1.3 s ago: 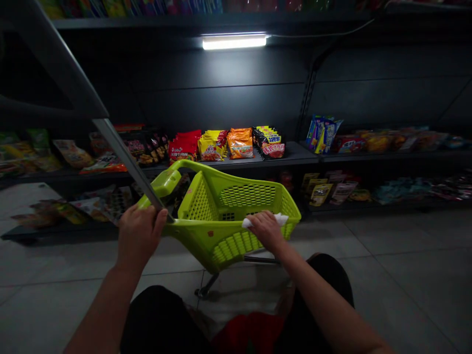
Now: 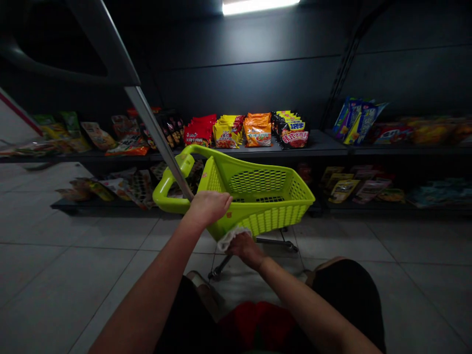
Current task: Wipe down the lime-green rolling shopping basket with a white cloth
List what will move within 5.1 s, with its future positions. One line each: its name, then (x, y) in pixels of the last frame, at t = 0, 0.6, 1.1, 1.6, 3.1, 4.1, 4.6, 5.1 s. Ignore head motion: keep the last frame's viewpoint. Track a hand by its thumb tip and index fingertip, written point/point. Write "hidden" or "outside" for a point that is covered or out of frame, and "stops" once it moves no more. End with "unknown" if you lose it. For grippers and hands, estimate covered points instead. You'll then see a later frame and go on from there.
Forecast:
white cloth: (232, 237) (264, 214) (228, 248) (249, 250) (246, 215) (254, 222) (286, 210) (278, 217)
left hand: (231, 198)/(223, 203) (236, 200)/(229, 205) (232, 198)/(225, 204) (233, 198)/(225, 204) (233, 201)/(223, 205) (239, 205)/(231, 207) (246, 207)/(238, 208) (253, 201)/(243, 205)
right hand: (227, 249)/(223, 249) (258, 221)/(252, 218) (233, 252)/(230, 252) (239, 249)/(238, 253) (252, 220)/(247, 215) (257, 228)/(260, 219) (283, 213)/(284, 209) unknown

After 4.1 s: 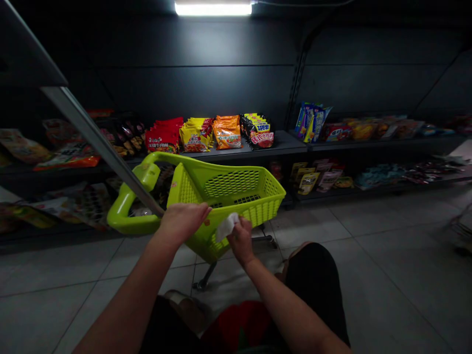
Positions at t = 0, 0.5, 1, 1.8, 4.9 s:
white cloth: (227, 226) (257, 209) (251, 217) (240, 230) (219, 268)
left hand: (208, 211)/(201, 215) (214, 212)/(208, 215) (223, 205)/(214, 211) (220, 208)/(211, 213) (216, 212)/(206, 217)
right hand: (230, 231)/(233, 222) (254, 212)/(255, 208) unknown

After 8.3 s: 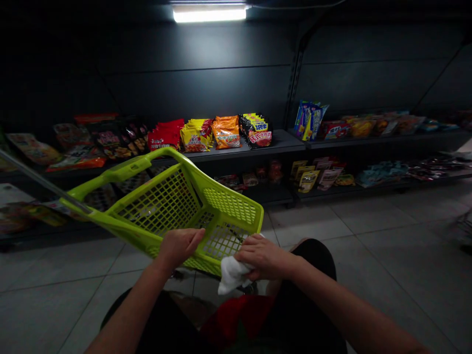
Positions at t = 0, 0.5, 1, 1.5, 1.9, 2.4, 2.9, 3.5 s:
lime-green rolling shopping basket: (184, 214) (188, 213) (190, 209) (195, 209) (191, 209) (195, 207) stops
white cloth: (233, 273) (259, 233) (255, 255) (256, 264) (245, 268) (259, 262) (258, 252) (265, 223)
left hand: (208, 232)/(202, 243) (203, 230)/(193, 242) (208, 226)/(200, 236) (248, 236)/(241, 241) (246, 228)/(237, 236) (249, 227)/(239, 236) (244, 237)/(245, 237) (246, 238)/(250, 236)
right hand: (246, 277)/(236, 265) (256, 239)/(258, 233) (251, 256)/(251, 250) (255, 266)/(255, 262) (250, 271)/(252, 261) (263, 249)/(264, 243) (255, 251)/(256, 245) (263, 230)/(263, 225)

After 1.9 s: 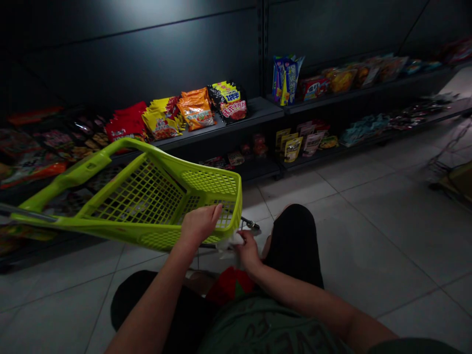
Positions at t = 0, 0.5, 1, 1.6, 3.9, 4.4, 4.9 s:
lime-green rolling shopping basket: (159, 201) (163, 197) (163, 196) (162, 194) (162, 205) (157, 210) (180, 210)
white cloth: (230, 243) (243, 234) (239, 227) (243, 199) (248, 200) (235, 179) (252, 195)
left hand: (221, 207)/(216, 216) (225, 206)/(218, 216) (223, 216)/(225, 215) (224, 217)/(230, 214) (234, 226)/(238, 215) (243, 245)/(245, 224) (234, 266)/(241, 253)
right hand: (234, 244)/(236, 235) (245, 223)/(247, 217) (235, 226)/(237, 221) (242, 205)/(242, 201) (247, 205)/(246, 203) (239, 179)/(235, 176) (256, 203)/(248, 197)

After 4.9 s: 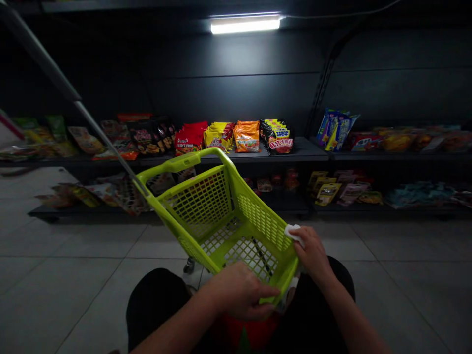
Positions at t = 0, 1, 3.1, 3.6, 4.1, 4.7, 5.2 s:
lime-green rolling shopping basket: (225, 224) (240, 225) (248, 226) (248, 223) stops
white cloth: (294, 233) (248, 282) (224, 218) (225, 242) (226, 278) (219, 286) (258, 256)
left hand: (270, 310)/(277, 295) (209, 234)/(208, 213) (220, 182)/(215, 173) (221, 184)/(216, 173) (223, 191)/(216, 177) (220, 205)/(229, 194) (221, 207)/(230, 192)
right hand: (296, 242)/(289, 233) (256, 289)/(241, 282) (219, 199)/(219, 201) unknown

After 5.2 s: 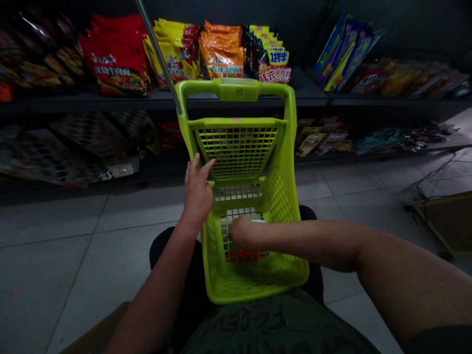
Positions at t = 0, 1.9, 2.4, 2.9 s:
white cloth: (254, 223) hidden hidden (243, 268)
left hand: (207, 183)/(216, 161) (202, 184)/(208, 158) (202, 187)/(209, 161) (201, 187)/(205, 159)

